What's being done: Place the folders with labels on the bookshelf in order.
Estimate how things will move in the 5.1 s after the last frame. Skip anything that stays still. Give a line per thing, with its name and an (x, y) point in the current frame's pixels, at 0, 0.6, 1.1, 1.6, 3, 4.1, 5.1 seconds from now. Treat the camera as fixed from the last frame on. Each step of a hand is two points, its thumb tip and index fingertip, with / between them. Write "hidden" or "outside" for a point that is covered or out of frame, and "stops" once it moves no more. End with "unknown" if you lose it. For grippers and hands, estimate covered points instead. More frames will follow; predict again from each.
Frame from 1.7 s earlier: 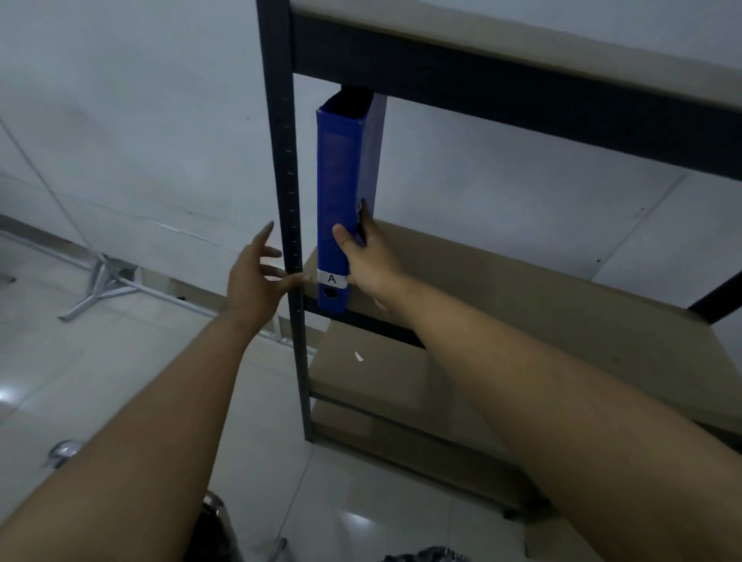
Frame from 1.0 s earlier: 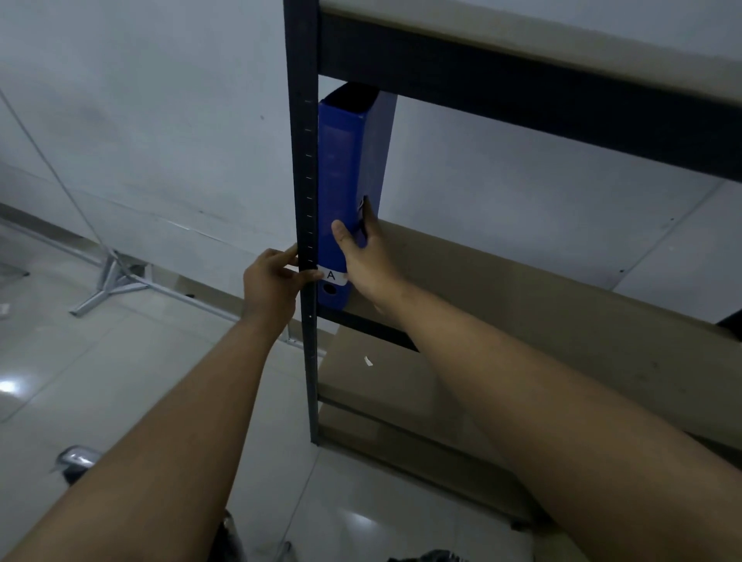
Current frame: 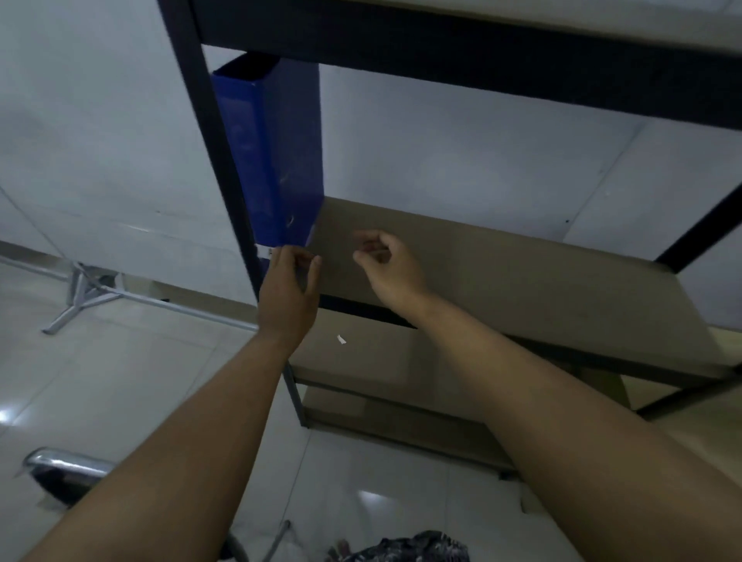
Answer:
blue binder labeled B: hidden outside outside outside outside (702, 352) (447, 217)
left hand: (317, 257)/(311, 263) (573, 360)/(563, 360) outside outside outside (658, 428)/(612, 418) (423, 310)/(402, 277)
right hand: (355, 249)/(352, 234) (647, 351)/(642, 344) outside outside outside outside (490, 183)/(509, 181)

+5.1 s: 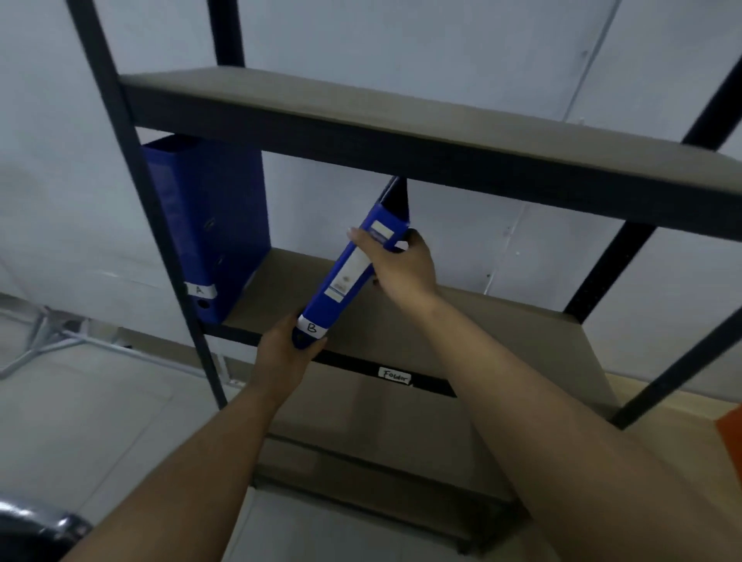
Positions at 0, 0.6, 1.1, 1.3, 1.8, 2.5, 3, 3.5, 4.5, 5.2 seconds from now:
blue binder labeled B: (354, 264) (281, 241) (265, 238) (262, 238) (257, 235) (260, 233) (257, 233) (251, 229) stops
left hand: (328, 344)/(313, 314) (267, 341)/(241, 332) (246, 335)/(240, 337) (242, 332)/(238, 337) (233, 330)/(230, 336) (235, 327)/(231, 331) (225, 341)/(232, 343) (257, 342)/(259, 339) (616, 499)/(627, 497) outside
right hand: (355, 233)/(383, 234) (238, 239)/(264, 217) (214, 229)/(241, 210) (209, 226)/(236, 209) (201, 221)/(228, 206) (208, 220)/(235, 205) (211, 238)/(244, 213) (278, 277)/(287, 256) (714, 500)/(707, 489) outside

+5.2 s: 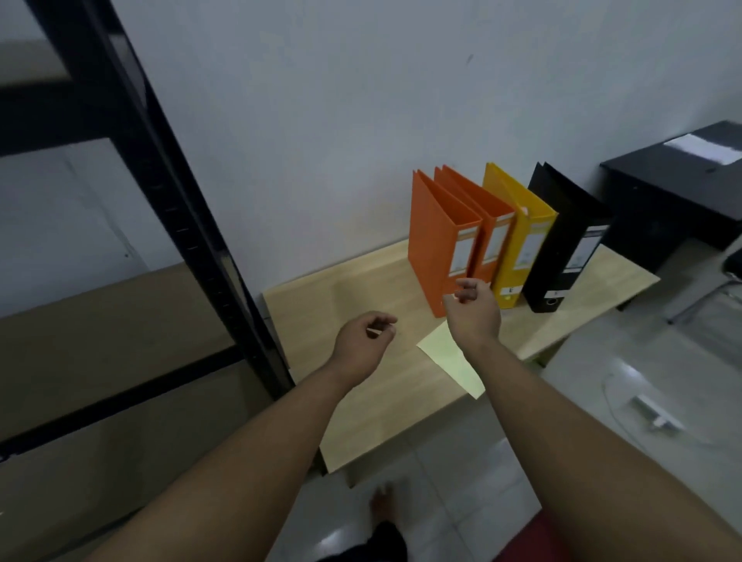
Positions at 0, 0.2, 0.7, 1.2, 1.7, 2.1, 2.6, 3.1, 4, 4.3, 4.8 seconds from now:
orange binder labeled C: (441, 238) (441, 238) (442, 234) (441, 226) (451, 228) (414, 263) (270, 312) (76, 411) outside outside outside
left hand: (390, 326)/(395, 321) (402, 300)/(408, 296) (414, 265)/(418, 265) (425, 269)/(415, 265) (424, 289)/(397, 311) (389, 372)/(365, 378) (233, 493)/(237, 462) outside outside outside outside
right hand: (446, 296)/(455, 284) (446, 266)/(472, 254) (438, 239)/(472, 228) (444, 227)/(471, 218) (525, 233)/(530, 234) (542, 304)/(545, 284) (384, 403)/(404, 343) outside/(98, 438) outside outside outside

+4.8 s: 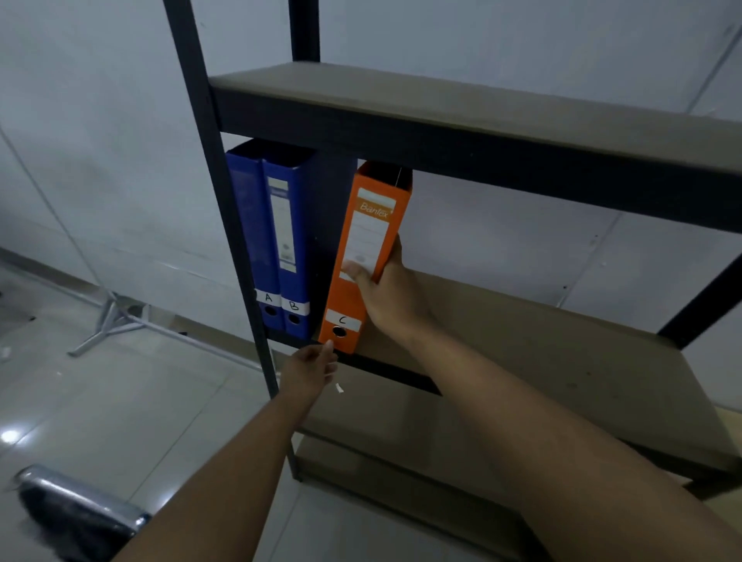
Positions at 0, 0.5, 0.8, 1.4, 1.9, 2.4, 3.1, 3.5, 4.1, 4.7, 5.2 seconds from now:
orange binder labeled C: (366, 255) (344, 249) (344, 249) (337, 250) stops
left hand: (333, 341)/(334, 351) (324, 340)/(329, 352) (319, 341)/(327, 352) (311, 338)/(326, 349) (391, 376)/(402, 397) (621, 478)/(635, 506) outside outside outside outside outside
right hand: (350, 261)/(382, 229) (321, 253)/(348, 223) (317, 254)/(347, 222) (324, 269)/(350, 228) (442, 348)/(458, 322) (724, 487)/(721, 471) outside outside outside outside outside

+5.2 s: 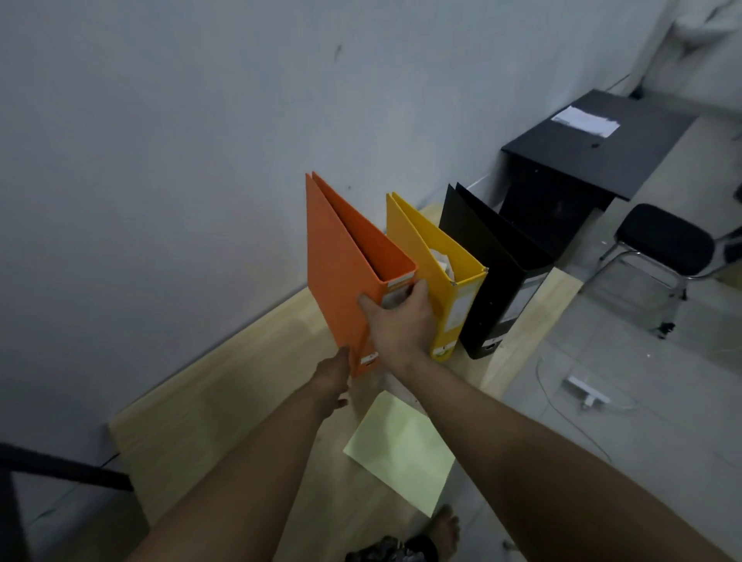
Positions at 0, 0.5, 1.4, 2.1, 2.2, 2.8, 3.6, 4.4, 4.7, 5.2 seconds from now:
orange binder labeled D: (354, 276) (341, 227) (297, 375) outside outside outside outside hidden hidden hidden
left hand: (345, 343)/(348, 364) (273, 345)/(306, 346) outside unknown
right hand: (358, 290)/(400, 278) (372, 271)/(423, 256) unknown

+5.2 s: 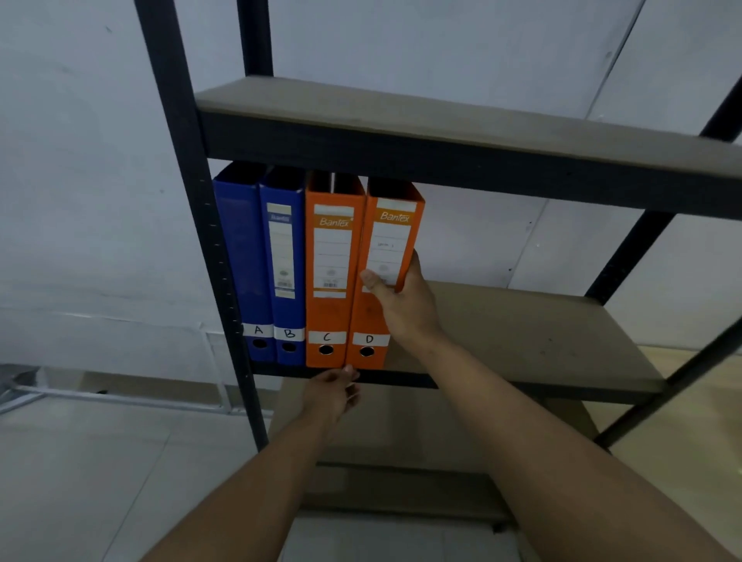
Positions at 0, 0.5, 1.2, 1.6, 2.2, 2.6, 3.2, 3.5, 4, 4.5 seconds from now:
orange binder labeled D: (385, 272) (381, 272) (356, 268) (356, 268) hidden hidden hidden hidden hidden hidden
left hand: (349, 368)/(352, 371) (351, 376)/(355, 380) (468, 386)/(475, 397) (669, 433)/(672, 441) outside outside outside outside outside outside
right hand: (366, 268)/(388, 243) (370, 294)/(398, 254) (535, 334)/(556, 306) outside outside outside outside outside outside outside

